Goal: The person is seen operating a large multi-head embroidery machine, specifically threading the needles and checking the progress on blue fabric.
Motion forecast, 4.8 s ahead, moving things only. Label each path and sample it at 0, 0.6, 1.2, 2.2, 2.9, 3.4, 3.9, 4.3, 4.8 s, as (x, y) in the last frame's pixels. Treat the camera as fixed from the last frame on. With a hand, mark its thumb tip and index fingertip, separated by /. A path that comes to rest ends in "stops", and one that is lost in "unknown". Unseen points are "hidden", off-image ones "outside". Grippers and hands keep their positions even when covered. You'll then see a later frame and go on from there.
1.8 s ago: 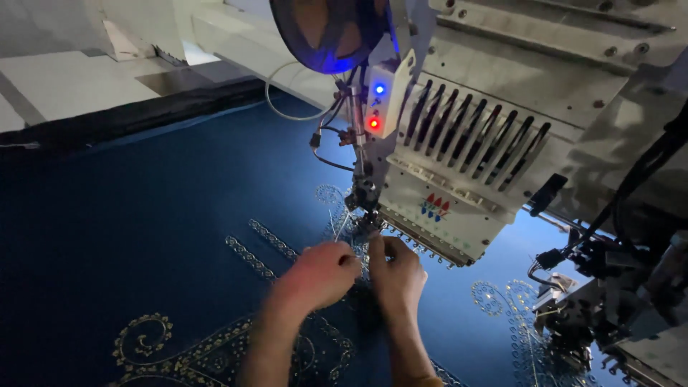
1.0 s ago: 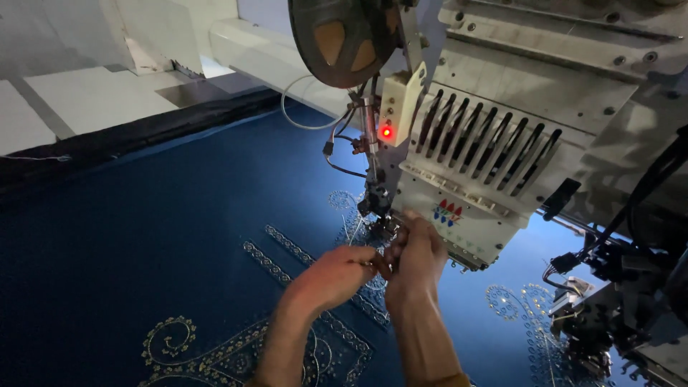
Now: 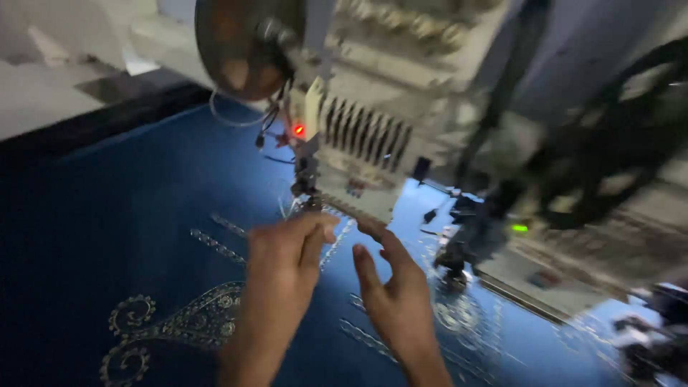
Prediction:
left hand: (323, 223)/(338, 233) (425, 284)/(438, 277) outside unknown
right hand: (359, 244)/(357, 224) (458, 301)/(474, 260) outside unknown

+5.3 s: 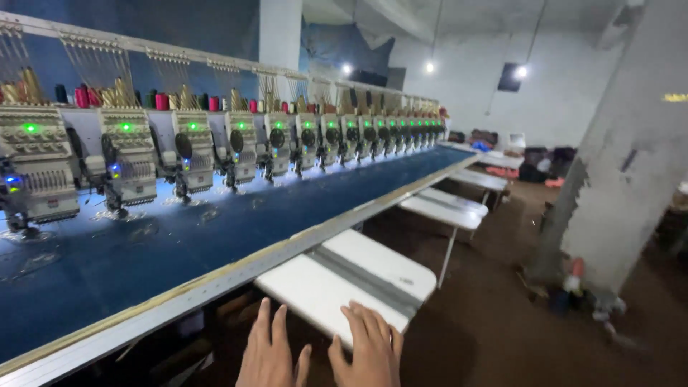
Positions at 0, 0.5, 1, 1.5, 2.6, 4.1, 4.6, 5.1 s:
left hand: (308, 346)/(282, 307) (407, 266)/(383, 238) (428, 225)/(418, 200) (421, 198)/(412, 186) (355, 166)/(349, 164) (262, 185)/(266, 188) stops
right hand: (337, 336)/(341, 310) (413, 267)/(407, 253) (444, 216)/(442, 209) (435, 184)/(432, 178) (361, 158)/(357, 156) (269, 188)/(267, 184) (260, 185)/(261, 185) (276, 190)/(271, 190)

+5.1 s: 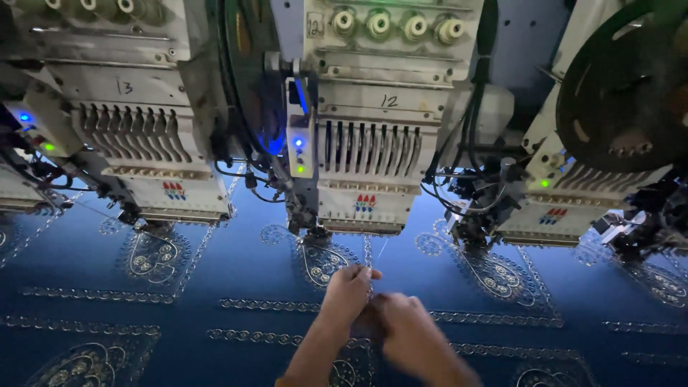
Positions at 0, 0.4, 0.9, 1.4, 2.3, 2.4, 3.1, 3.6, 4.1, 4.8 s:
thin embroidery thread: (383, 249) (386, 237) (394, 236) (391, 224) hidden hidden hidden hidden hidden hidden
thin embroidery thread: hidden hidden hidden hidden hidden hidden hidden (159, 203) (180, 212) (181, 211)
left hand: (362, 271)/(381, 278) (377, 285)/(385, 295) (359, 283)/(367, 285) (361, 282)/(367, 285) outside outside outside (147, 288)/(150, 273) (168, 202)/(172, 212) (171, 209)/(181, 211)
right hand: (386, 337)/(366, 322) (388, 235)/(387, 233) (385, 236)/(382, 247) (392, 222)/(398, 225) outside/(252, 362) outside/(231, 361) (177, 383)/(184, 367) (159, 197)/(164, 188) (207, 251)/(192, 249) (184, 212)/(190, 212)

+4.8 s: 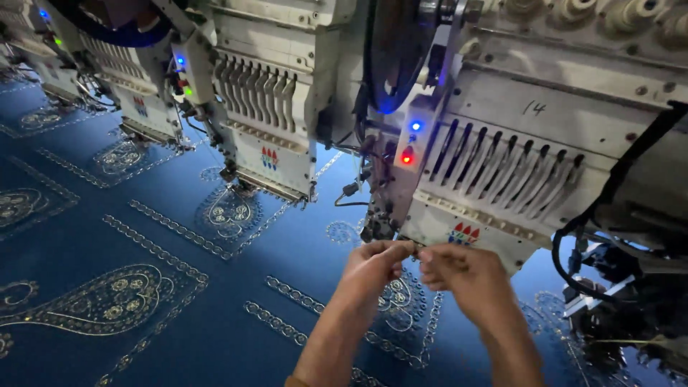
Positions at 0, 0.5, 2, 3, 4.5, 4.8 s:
thin embroidery thread: (416, 250) (408, 243) (409, 254) (406, 258) (396, 278) (391, 274)
left hand: (412, 246)/(415, 250) (398, 244)/(407, 262) (407, 254)/(401, 267) (393, 282)/(400, 286) (390, 279)/(388, 281) (377, 256)/(384, 293)
right hand: (422, 253)/(418, 253) (425, 246)/(417, 241) (418, 249)/(418, 254) (416, 251)/(414, 270) (408, 287)/(403, 284) (408, 287)/(404, 284)

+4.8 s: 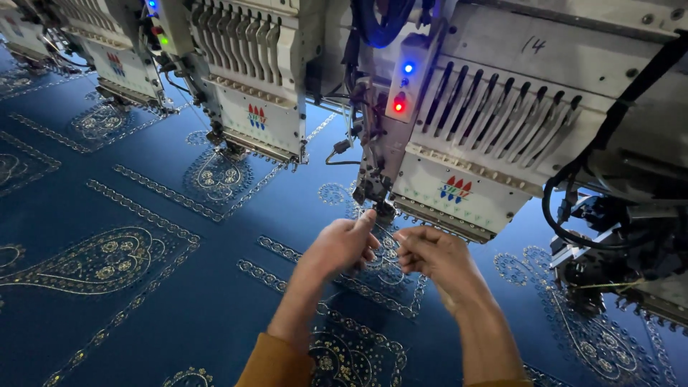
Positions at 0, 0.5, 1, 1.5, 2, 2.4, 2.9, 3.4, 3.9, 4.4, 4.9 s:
left hand: (371, 211)/(378, 247) (388, 226)/(387, 242) (383, 229)/(385, 233) (372, 212)/(377, 214) (380, 229)/(393, 208) stops
right hand: (402, 239)/(398, 238) (402, 240)/(395, 239) (399, 243)/(394, 241) (400, 231)/(396, 231) (402, 226)/(403, 227) stops

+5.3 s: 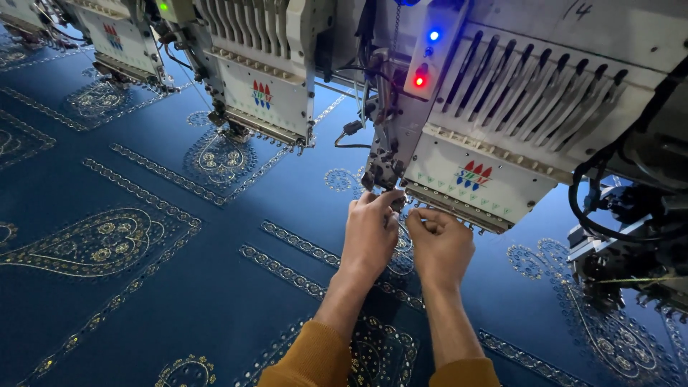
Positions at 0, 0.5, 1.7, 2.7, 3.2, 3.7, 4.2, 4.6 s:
thin embroidery thread: (406, 211) (407, 209) (401, 215) (385, 221) (389, 212) (397, 218) (392, 220) (396, 211)
left hand: (390, 216)/(402, 193) (393, 221)/(405, 195) (387, 218)/(395, 202) (388, 210)/(389, 212) (376, 191)/(379, 216) (388, 205)/(393, 221) (389, 211)/(384, 216) (378, 198)/(379, 204)
right hand: (415, 214)/(417, 211) (416, 212)/(419, 211) (409, 219)/(412, 216) (395, 236)/(383, 231) (406, 220)/(403, 219) (407, 227)/(400, 222) (403, 228)/(398, 224) (411, 217)/(407, 216)

